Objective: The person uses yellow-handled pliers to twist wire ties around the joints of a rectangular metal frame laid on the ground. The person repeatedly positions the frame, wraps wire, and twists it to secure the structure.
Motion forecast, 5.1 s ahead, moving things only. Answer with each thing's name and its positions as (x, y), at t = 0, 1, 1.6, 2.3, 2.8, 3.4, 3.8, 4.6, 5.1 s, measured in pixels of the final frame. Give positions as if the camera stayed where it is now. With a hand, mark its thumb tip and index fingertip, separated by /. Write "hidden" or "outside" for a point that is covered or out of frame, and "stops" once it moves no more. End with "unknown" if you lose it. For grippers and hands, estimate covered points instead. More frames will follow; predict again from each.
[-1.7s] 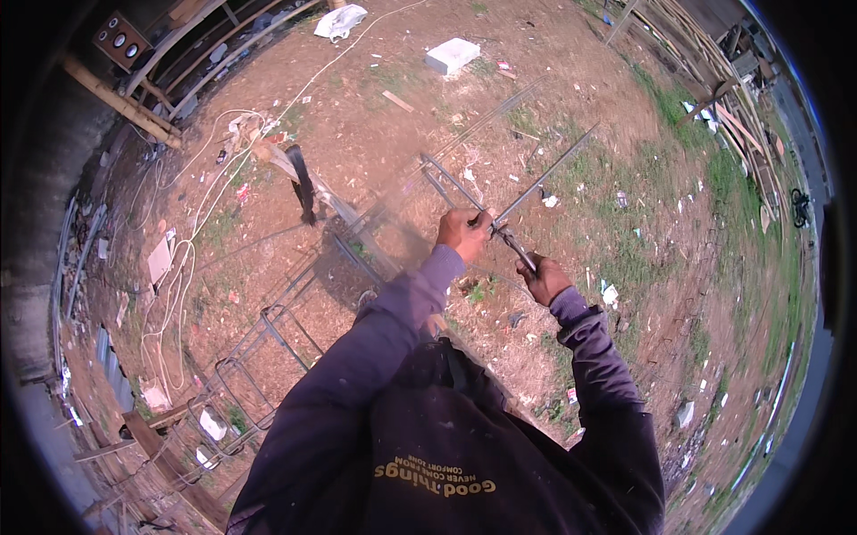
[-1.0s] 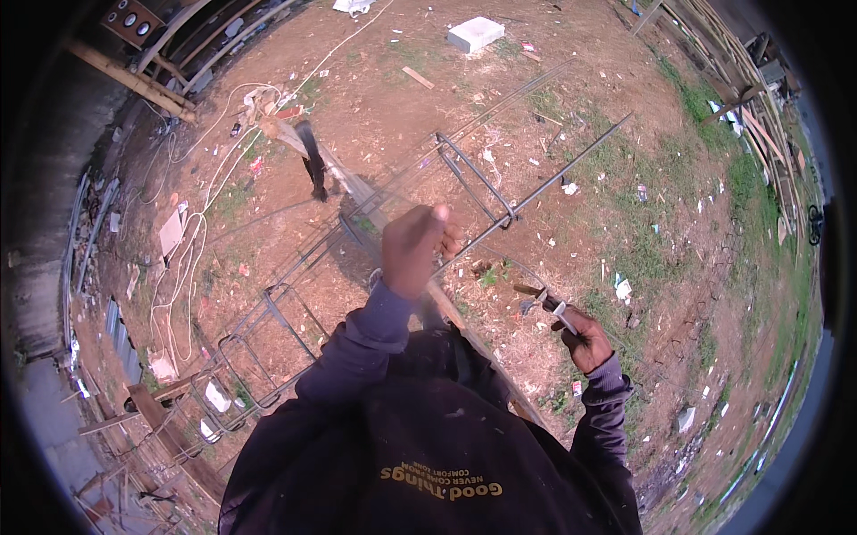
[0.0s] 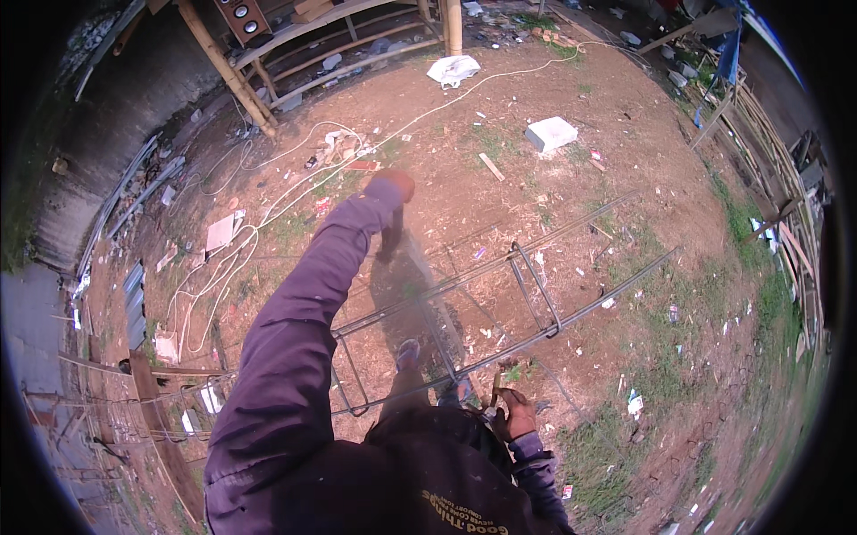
yellow-handled pliers: (495, 395) (474, 369) (464, 390) (475, 397) stops
thin tie wire: hidden hidden hidden hidden hidden hidden hidden (375, 137) outside
left hand: (396, 198)/(400, 196) (384, 186)/(387, 180) (379, 183)/(384, 184) (390, 184)/(398, 183) (392, 182)/(394, 178) (385, 183)/(394, 180) (386, 184)/(393, 181) (382, 128)/(383, 132) outside
right hand: (501, 411)/(498, 389) (476, 398)/(484, 387) (480, 406)/(485, 394) (486, 413)/(491, 398) (488, 411)/(491, 398) (486, 410)/(490, 399) (486, 409)/(489, 400) (482, 408)/(487, 398) (508, 405)/(496, 391)

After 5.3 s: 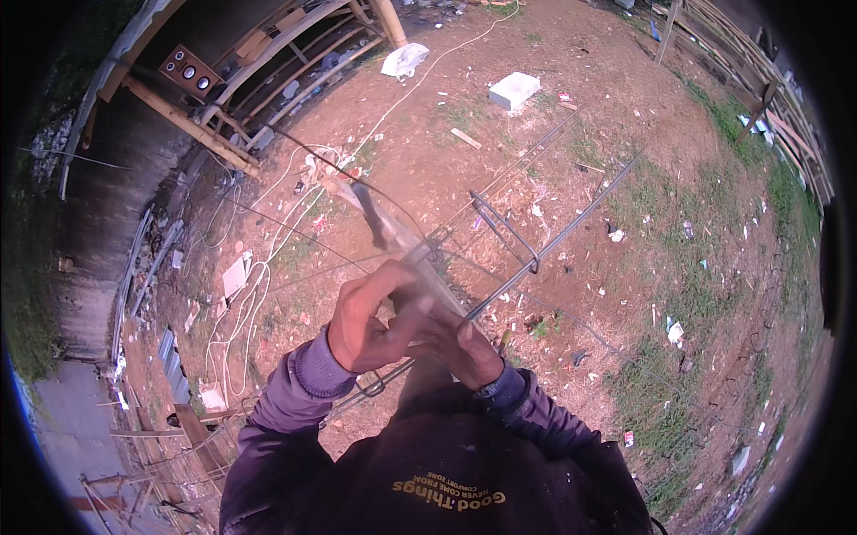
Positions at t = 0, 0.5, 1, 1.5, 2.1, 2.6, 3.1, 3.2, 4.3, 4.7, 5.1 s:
rectangular rebar frame: (375, 341) (375, 341) (375, 341) (375, 341) (375, 341) (375, 341) (394, 375) (403, 373) (425, 363) stops
thin tie wire: (341, 254) (316, 378) (308, 442) (323, 466) (238, 469) (228, 423) (284, 431) (290, 433) (295, 371) (294, 368) (313, 359)
left hand: (409, 305)/(404, 287) (436, 437)/(445, 428) (287, 441)/(293, 425) (301, 457)/(309, 448) (207, 468)/(204, 459) (198, 421)/(197, 412) (273, 423)/(277, 422) (271, 412)/(271, 404) (292, 363)/(295, 358) (296, 367)/(299, 363) (300, 365)/(302, 364)
right hand: (464, 324)/(419, 300) (405, 273)/(399, 272) (319, 446)/(325, 454) (333, 469)/(332, 470) (352, 474)/(355, 473) (325, 451)/(314, 434) (289, 438)/(293, 432) (292, 421)/(299, 413) (296, 381)/(300, 376) (296, 378)/(295, 370) (318, 359)/(325, 347)

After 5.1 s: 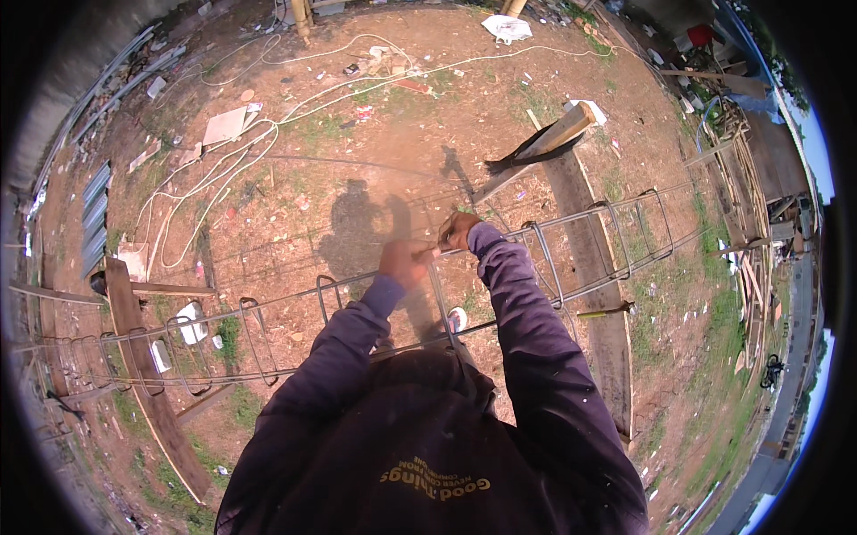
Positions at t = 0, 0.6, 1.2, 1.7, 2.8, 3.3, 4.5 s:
yellow-handled pliers: (607, 310) (607, 310) (607, 310) (607, 310) (670, 318) (542, 212) (471, 263)
thin tie wire: (437, 250) (433, 259) (434, 261) (440, 250) (411, 254) (419, 253) (430, 253)
left hand: (433, 251)/(427, 251) (426, 251)/(426, 248) (432, 265)/(434, 243) (428, 252)/(422, 242) (409, 247)/(408, 249) (410, 264)/(418, 238) (426, 263)/(430, 243)
right hand: (435, 253)/(440, 241) (436, 279)/(437, 267) (449, 295)/(452, 285) (451, 240)/(456, 229) (690, 318)/(690, 325) (538, 210)/(526, 189) (505, 265)/(507, 257)

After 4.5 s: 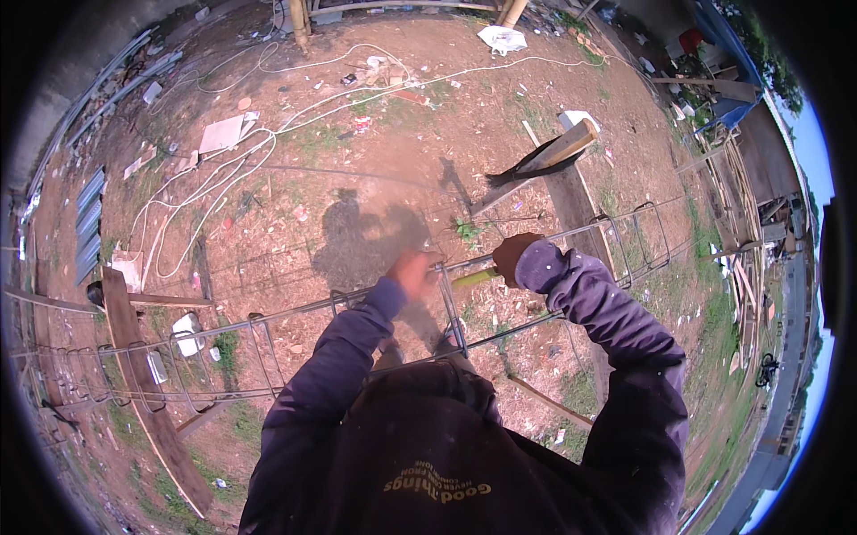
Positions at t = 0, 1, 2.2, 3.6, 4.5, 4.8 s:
yellow-handled pliers: (482, 277) (477, 225) (464, 207) (433, 221) (445, 193) (454, 216)
thin tie wire: (441, 267) (446, 264) hidden (480, 164) stops
left hand: (436, 277)/(440, 257) (432, 278)/(428, 263) (428, 126)/(463, 136) (485, 200)/(473, 207) (492, 196)/(471, 198) (489, 216)/(478, 214)
right hand: (515, 279)/(516, 270) (468, 226)/(484, 205) (442, 216)/(440, 220) (411, 244)/(419, 223) (414, 227)/(422, 219) (427, 253)/(425, 237)

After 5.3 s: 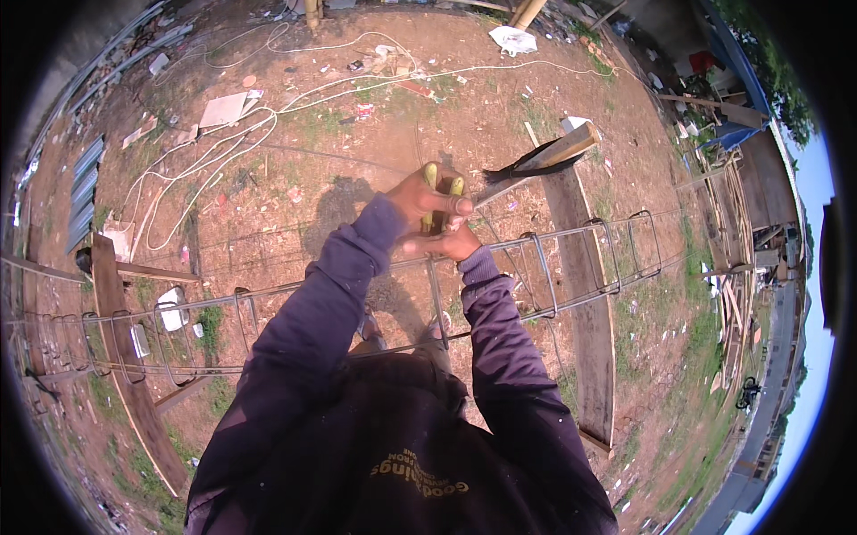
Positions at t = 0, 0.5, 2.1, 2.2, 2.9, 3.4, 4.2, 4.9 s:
yellow-handled pliers: (439, 201) (460, 195) (413, 365) (421, 356) (427, 357) (461, 376) (498, 315) (498, 315)
rectangular rebar frame: (426, 302) (426, 302) (381, 297) (381, 290) (390, 285) (394, 297) (454, 315) (461, 308)
thin tie wire: (487, 151) (491, 155) hidden hidden hidden hidden (490, 399) (487, 372)
left hand: (479, 201)/(469, 193) (493, 194)/(480, 186) (329, 341)/(319, 347) (330, 340)/(319, 346) (333, 337)/(320, 333) (323, 343)/(310, 341) (414, 379)/(427, 370) (389, 351)/(413, 354)
right hand: (403, 231)/(410, 212) (415, 226)/(421, 212) (422, 382)/(413, 379) (423, 379)/(415, 375) (427, 375)/(420, 368) (470, 411)/(464, 394) (475, 390)/(472, 371) (488, 373)/(479, 367)

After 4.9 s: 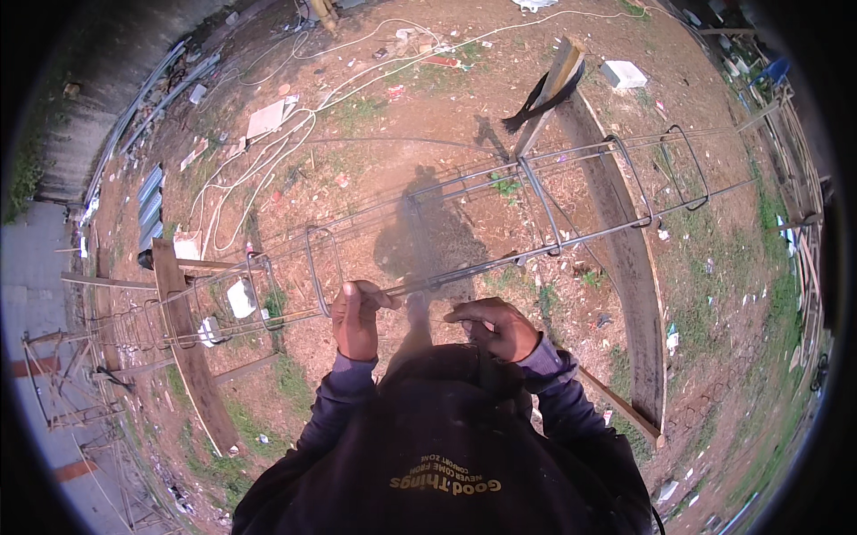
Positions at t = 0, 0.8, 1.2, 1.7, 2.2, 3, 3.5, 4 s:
thin tie wire: (422, 302) (416, 298) (428, 290) (428, 300) (439, 294) (442, 300) (448, 280) (446, 288)
left hand: (346, 287)/(375, 292) (396, 279)/(399, 267) (417, 262)/(417, 259) (411, 290)/(418, 282) (433, 278)/(425, 290) (441, 289)/(435, 292) (443, 282)/(438, 289) (443, 285)/(431, 296)
right hand: (473, 319)/(460, 312) (425, 336)/(426, 325) (431, 324)/(439, 319) (440, 323)/(436, 318) (442, 328)/(441, 318) (465, 327)/(464, 317) (456, 281)/(467, 267) (457, 311)/(457, 297)

